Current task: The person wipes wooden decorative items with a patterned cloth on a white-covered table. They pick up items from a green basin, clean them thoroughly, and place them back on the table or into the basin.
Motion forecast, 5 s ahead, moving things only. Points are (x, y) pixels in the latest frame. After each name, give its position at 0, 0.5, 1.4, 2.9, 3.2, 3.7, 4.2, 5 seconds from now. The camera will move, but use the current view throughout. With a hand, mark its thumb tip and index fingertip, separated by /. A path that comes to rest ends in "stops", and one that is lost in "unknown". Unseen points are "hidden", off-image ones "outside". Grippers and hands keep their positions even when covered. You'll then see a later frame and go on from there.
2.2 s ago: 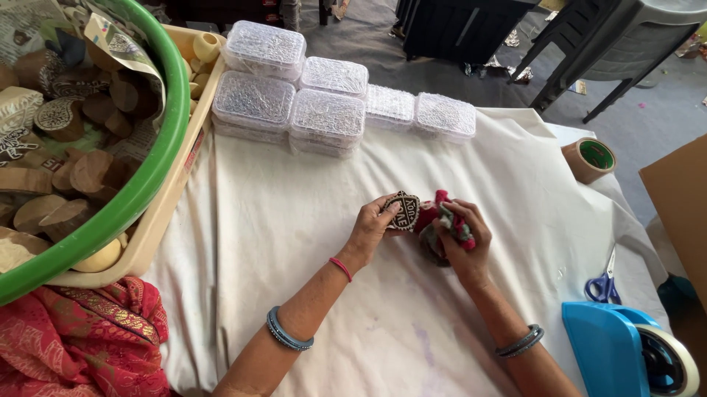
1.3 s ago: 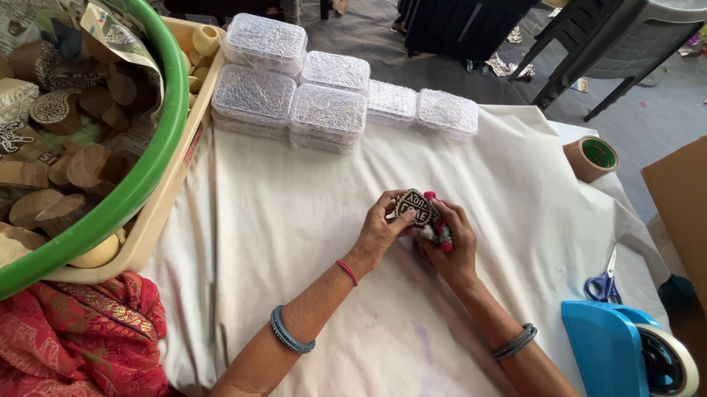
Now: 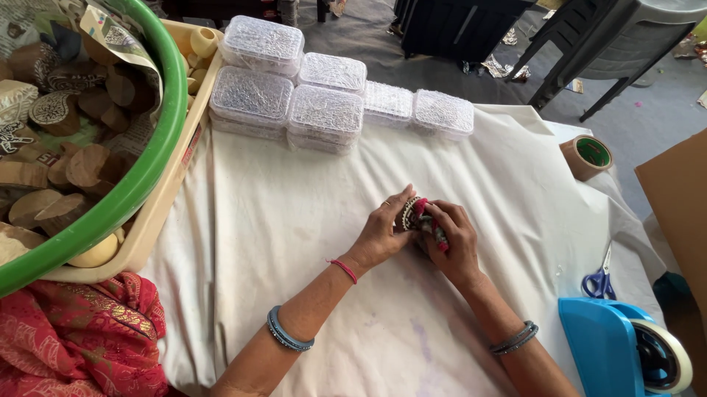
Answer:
carved wooden LOVE stamp block: (408, 215) (408, 223) (402, 209) (397, 203) (402, 204) (404, 218) (399, 202) (406, 217)
left hand: (411, 231)/(410, 182) (412, 236)/(418, 189) (412, 227)/(409, 188) (406, 219)/(401, 180) (401, 223)/(406, 182) (408, 231)/(417, 189) (403, 217)/(401, 177) (404, 229)/(414, 188)
right hand: (428, 232)/(425, 204) (430, 237)/(418, 211) (430, 235)/(422, 216) (425, 237)/(414, 214) (412, 247)/(401, 221) (424, 239)/(415, 208) (410, 242)/(407, 220) (417, 239)/(419, 204)

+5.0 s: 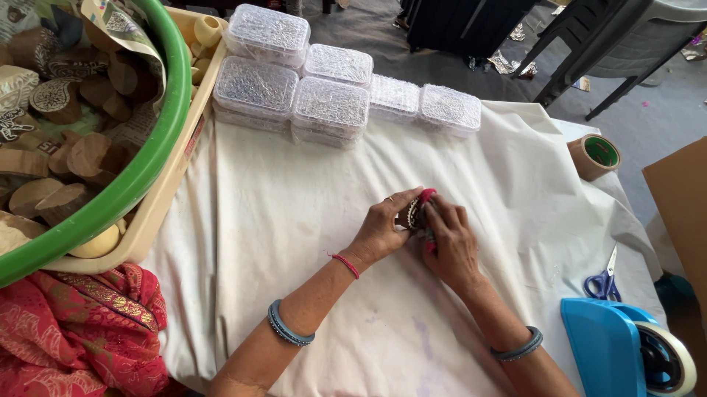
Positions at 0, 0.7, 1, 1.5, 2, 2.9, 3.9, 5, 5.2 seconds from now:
carved wooden LOVE stamp block: (411, 215) (404, 206) (410, 216) (404, 203) (421, 216) (411, 200) (405, 200) (422, 216) (414, 212)
red and grey patterned wiping cloth: (430, 227) (433, 226) (434, 228) (428, 224) (446, 235) (440, 225) (441, 233) (442, 234) (435, 235)
left hand: (409, 227)/(420, 185) (412, 224)/(412, 185) (410, 231)/(422, 196) (406, 220)/(412, 184) (418, 237)/(425, 195) (404, 200)/(405, 182) (402, 199)/(401, 174) (420, 216)/(430, 222) (411, 199)/(431, 207)
right hand: (422, 237)/(425, 202) (433, 233)/(428, 209) (434, 234)/(427, 205) (423, 248)/(413, 227) (447, 243)/(435, 203) (428, 222)/(437, 201) (437, 229)/(439, 209) (436, 246)/(433, 200) (418, 248)/(431, 201)

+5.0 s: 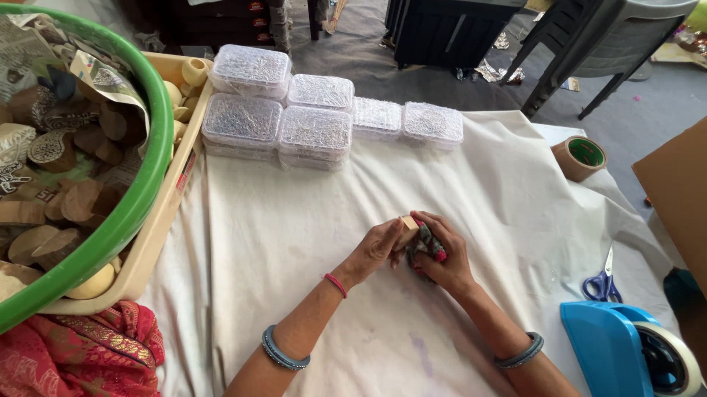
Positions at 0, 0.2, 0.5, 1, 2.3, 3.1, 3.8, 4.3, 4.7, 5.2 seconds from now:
carved wooden LOVE stamp block: (405, 229) (398, 226) (384, 220) (397, 234) (395, 218) (401, 218) (399, 225) (401, 233) (394, 224) (405, 223)
red and grey patterned wiping cloth: (426, 245) (418, 247) (415, 231) (413, 247) (426, 242) (430, 247) (429, 244) (423, 249) (431, 239) (429, 245)
left hand: (402, 229)/(416, 234) (391, 214)/(415, 219) (368, 199)/(408, 211) (385, 214)/(417, 213) (388, 216)/(385, 206) (404, 228)/(398, 201) (408, 234)/(403, 208) (405, 241)/(410, 210) (397, 227)/(396, 210) (397, 238)/(398, 211)
right hand: (422, 258)/(414, 213) (403, 260)/(410, 214) (405, 265)/(394, 243) (391, 260)/(397, 220) (430, 231)/(430, 211) (423, 231)/(432, 214) (412, 241)/(424, 226) (411, 241)/(415, 222) (427, 226)/(434, 209) (409, 243)/(418, 211)

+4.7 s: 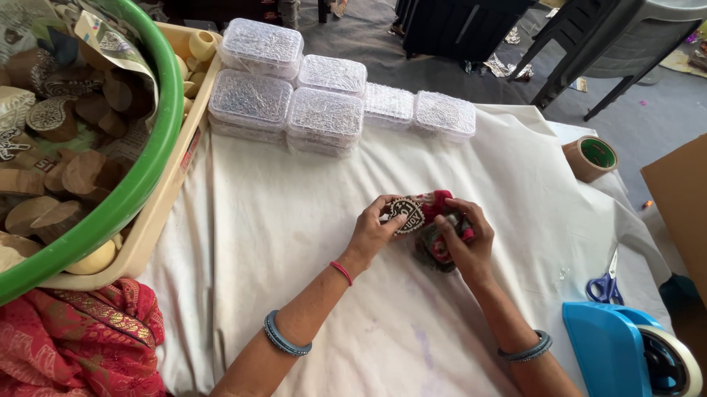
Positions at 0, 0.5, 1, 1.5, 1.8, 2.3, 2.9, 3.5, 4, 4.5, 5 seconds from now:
carved wooden LOVE stamp block: (403, 215) (415, 214) (416, 211) (408, 209) (407, 214) (408, 222) (414, 217) (409, 219) (393, 209) (421, 232) (416, 221)
red and grey patterned wiping cloth: (441, 232) (438, 238) (439, 239) (441, 238) (422, 230) (424, 231) (438, 240) (441, 235) (433, 235) (471, 221) (426, 246)
left hand: (406, 218)/(405, 201) (405, 229)/(408, 201) (420, 234)/(408, 199) (405, 226)/(401, 190) (404, 230)/(408, 198) (405, 230)/(413, 204) (417, 237)/(412, 198) (410, 241)/(404, 191) (400, 224)/(386, 193) (421, 249)/(418, 210) (408, 239)/(407, 191)
right hand: (438, 219)/(445, 201) (418, 235)/(429, 202) (428, 228)/(437, 206) (441, 227)/(444, 212) (418, 243)/(410, 219) (422, 246)/(411, 223) (427, 232)/(430, 209) (444, 214)/(443, 206) (419, 238)/(418, 213) (473, 212)/(477, 196) (422, 253)/(415, 231)

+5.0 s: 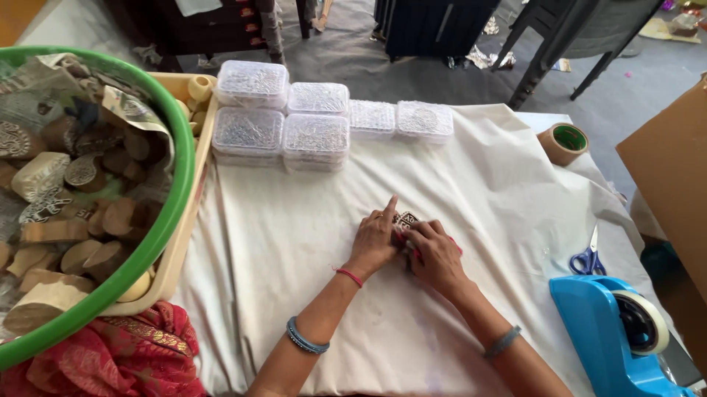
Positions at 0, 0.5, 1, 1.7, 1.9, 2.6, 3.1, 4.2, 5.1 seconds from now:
red and grey patterned wiping cloth: (415, 245) (414, 252) (421, 236) (444, 234) (420, 240) (434, 255) (428, 253) (436, 255) (447, 249)
left hand: (400, 240)/(393, 196) (400, 243)/(394, 197) (405, 246)/(395, 197) (407, 246)/(396, 198) (399, 244)/(397, 198) (413, 233)/(408, 208) (405, 237)/(407, 211) (416, 231)/(409, 231) (411, 232)/(399, 218)
right hand: (412, 251)/(404, 233) (411, 243)/(403, 231) (415, 222)/(412, 209) (441, 219)/(439, 208) (408, 225)/(403, 211) (430, 237)/(431, 222) (426, 248)/(419, 229) (436, 237)/(437, 224) (448, 233)/(447, 224)

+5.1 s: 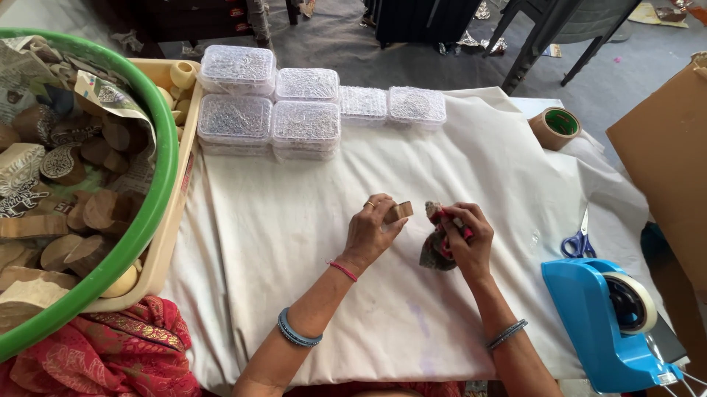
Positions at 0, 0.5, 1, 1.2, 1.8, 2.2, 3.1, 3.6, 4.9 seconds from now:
carved wooden LOVE stamp block: (398, 212) (400, 214) (403, 217) (408, 215) (403, 211) (402, 216) (407, 208) (414, 212) (410, 219)
red and grey patterned wiping cloth: (442, 236) (422, 241) (426, 237) (431, 239) (429, 251) (425, 240) (425, 242) (430, 242) (429, 233)
left hand: (405, 219)/(393, 205) (400, 221)/(397, 205) (398, 224)/(399, 209) (403, 226)/(402, 209) (398, 221)/(393, 205) (398, 224)/(399, 209) (405, 219)/(403, 205) (405, 211)/(406, 196) (414, 233)/(411, 199)
right hand: (443, 220)/(442, 210) (417, 225)/(417, 209) (422, 221)/(423, 205) (430, 224)/(428, 210) (430, 239)/(420, 227) (424, 225)/(418, 207) (424, 231)/(417, 219) (419, 226)/(426, 210) (423, 221)/(421, 209)

